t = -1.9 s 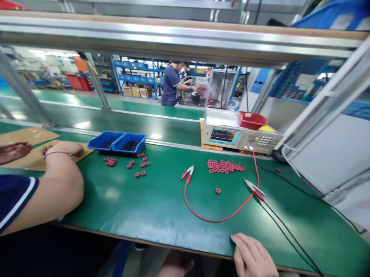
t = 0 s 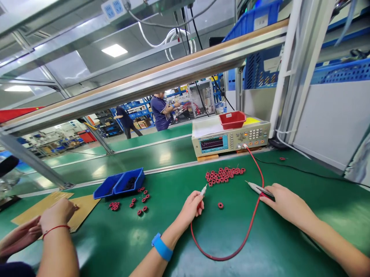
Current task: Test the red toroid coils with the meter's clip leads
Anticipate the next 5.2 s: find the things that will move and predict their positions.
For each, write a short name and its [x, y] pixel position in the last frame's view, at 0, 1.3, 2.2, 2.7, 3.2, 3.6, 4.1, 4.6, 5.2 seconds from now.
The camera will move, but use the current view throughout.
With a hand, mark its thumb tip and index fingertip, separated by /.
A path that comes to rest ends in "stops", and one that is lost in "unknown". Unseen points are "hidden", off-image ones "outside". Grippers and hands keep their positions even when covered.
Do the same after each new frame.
test clip with red lead: [202, 193] [212, 211] stops
test clip with black lead: [260, 190] [233, 183] [231, 187] [228, 193] [227, 195] [227, 195] [230, 192] stops
left hand: [203, 194]/[204, 199] [214, 217]/[213, 209] stops
right hand: [261, 194]/[264, 197] [235, 186]/[230, 180] [235, 190]/[229, 185] [231, 194]/[225, 190] [231, 195]/[224, 193] [231, 195]/[224, 193] [235, 194]/[228, 190] stops

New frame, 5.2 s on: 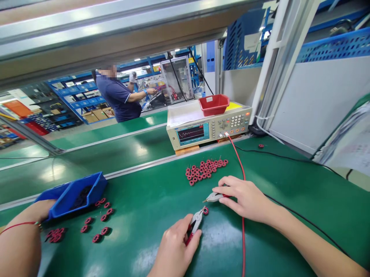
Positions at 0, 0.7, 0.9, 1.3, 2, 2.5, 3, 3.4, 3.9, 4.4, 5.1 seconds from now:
test clip with red lead: [196, 221] [195, 221] [195, 221] [195, 221] [195, 221] [195, 220] [195, 220] [195, 220] [194, 221] [194, 220] [149, 230]
test clip with black lead: [216, 197] [220, 196] [224, 197] [225, 200] [225, 201] [225, 200] [225, 201] [225, 201] [218, 211] [218, 208] [218, 201]
red toroid coil: [206, 211] [206, 211] [206, 211] [206, 211] [206, 211] [206, 211] [206, 211] [206, 211] [206, 211] [204, 209] [99, 221]
left hand: [199, 231]/[196, 218] [198, 231]/[196, 219] [198, 231]/[195, 219] [198, 231]/[195, 218] [198, 231]/[195, 217] [198, 231]/[194, 217] [198, 231]/[195, 217] [198, 231]/[195, 217] [197, 230]/[196, 218] [197, 229]/[195, 218] [150, 237]/[151, 230]
right hand: [221, 198]/[212, 194] [225, 198]/[216, 193] [229, 198]/[220, 195] [229, 201]/[220, 197] [230, 202]/[220, 199] [230, 201]/[220, 197] [229, 203]/[220, 198] [229, 203]/[220, 199] [222, 213]/[217, 214] [222, 208]/[220, 210] [222, 200]/[219, 203]

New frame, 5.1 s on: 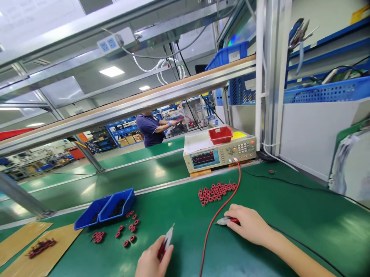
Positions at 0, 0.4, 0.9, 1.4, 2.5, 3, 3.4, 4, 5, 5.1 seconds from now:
test clip with red lead: [167, 239] [209, 223] [206, 226] [206, 225] [202, 223] [209, 230] [214, 231] [215, 232] [209, 229] [209, 229]
test clip with black lead: [226, 221] [250, 217] [247, 207] [244, 199] [234, 205] [240, 217] [239, 221] [239, 221] [235, 214] [235, 214]
red toroid coil: [131, 227] [124, 221] stops
red toroid coil: hidden hidden hidden hidden [229, 209] [227, 222] [222, 225] stops
left hand: [168, 245]/[168, 241] [212, 228]/[213, 230] [209, 235]/[208, 239] [208, 234]/[207, 239] [207, 227]/[206, 224] [212, 237]/[211, 229] [216, 238]/[216, 230] [218, 239]/[217, 230] [212, 235]/[213, 234] [212, 235]/[212, 235]
right hand: [229, 220]/[228, 223] [249, 214]/[247, 215] unknown

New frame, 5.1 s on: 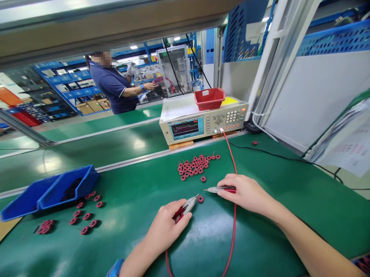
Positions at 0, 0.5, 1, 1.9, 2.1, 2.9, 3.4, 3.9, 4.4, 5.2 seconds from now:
test clip with red lead: [187, 206] [188, 206] [188, 206] [188, 206] [188, 206] [188, 206] [188, 206] [188, 205] [178, 208] [193, 201]
test clip with black lead: [217, 189] [216, 191] [215, 193] [215, 193] [212, 189] [209, 190] [213, 185] [214, 197] [215, 196] [221, 182]
left hand: [190, 213]/[191, 212] [190, 213]/[191, 212] [190, 213]/[191, 208] [190, 213]/[191, 210] [191, 214]/[191, 210] [190, 215]/[191, 211] [190, 213]/[191, 209] [190, 212]/[191, 209] [180, 216]/[182, 213] [195, 206]/[196, 211]
right hand: [218, 190]/[218, 192] [217, 193]/[214, 193] [217, 196]/[212, 195] [217, 196]/[213, 196] [214, 191]/[209, 188] [210, 191]/[206, 189] [215, 187]/[211, 186] [214, 198]/[211, 199] [217, 197]/[213, 198] [222, 181]/[222, 183]

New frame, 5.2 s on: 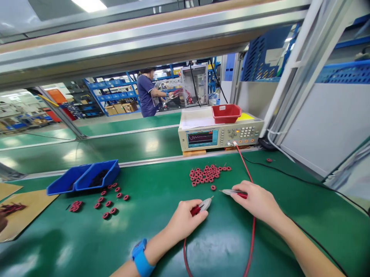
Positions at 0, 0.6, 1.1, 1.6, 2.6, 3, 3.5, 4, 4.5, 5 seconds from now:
test clip with red lead: [203, 205] [196, 202] stops
test clip with black lead: [231, 192] [224, 194] [223, 198] [222, 199] [225, 194] [225, 195] stops
red toroid coil: [213, 188] [213, 188] [209, 198] stops
left hand: [205, 211]/[205, 216] [199, 209]/[199, 210] [199, 209]/[200, 208] [199, 209]/[200, 207] [199, 208]/[200, 207] [198, 209]/[199, 208] stops
right hand: [233, 192]/[232, 194] [225, 194]/[224, 194] [225, 199]/[222, 199] [223, 200]/[221, 200] [226, 196]/[222, 194] [227, 197]/[222, 195] [226, 199]/[222, 197] stops

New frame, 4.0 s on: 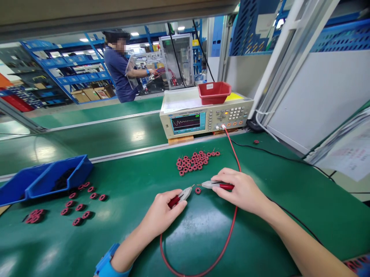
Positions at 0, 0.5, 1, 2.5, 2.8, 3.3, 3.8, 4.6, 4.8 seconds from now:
test clip with black lead: [213, 185] [214, 186] [213, 186] [212, 196] [211, 192] [211, 191] [212, 194] [215, 184] [213, 184]
right hand: [216, 187]/[211, 184] [217, 189]/[212, 187] [216, 189]/[211, 187] [214, 195]/[210, 196] [213, 193]/[210, 192] [214, 193]/[209, 193] [212, 196]/[209, 197] [216, 186]/[212, 184] [216, 185]/[212, 183]

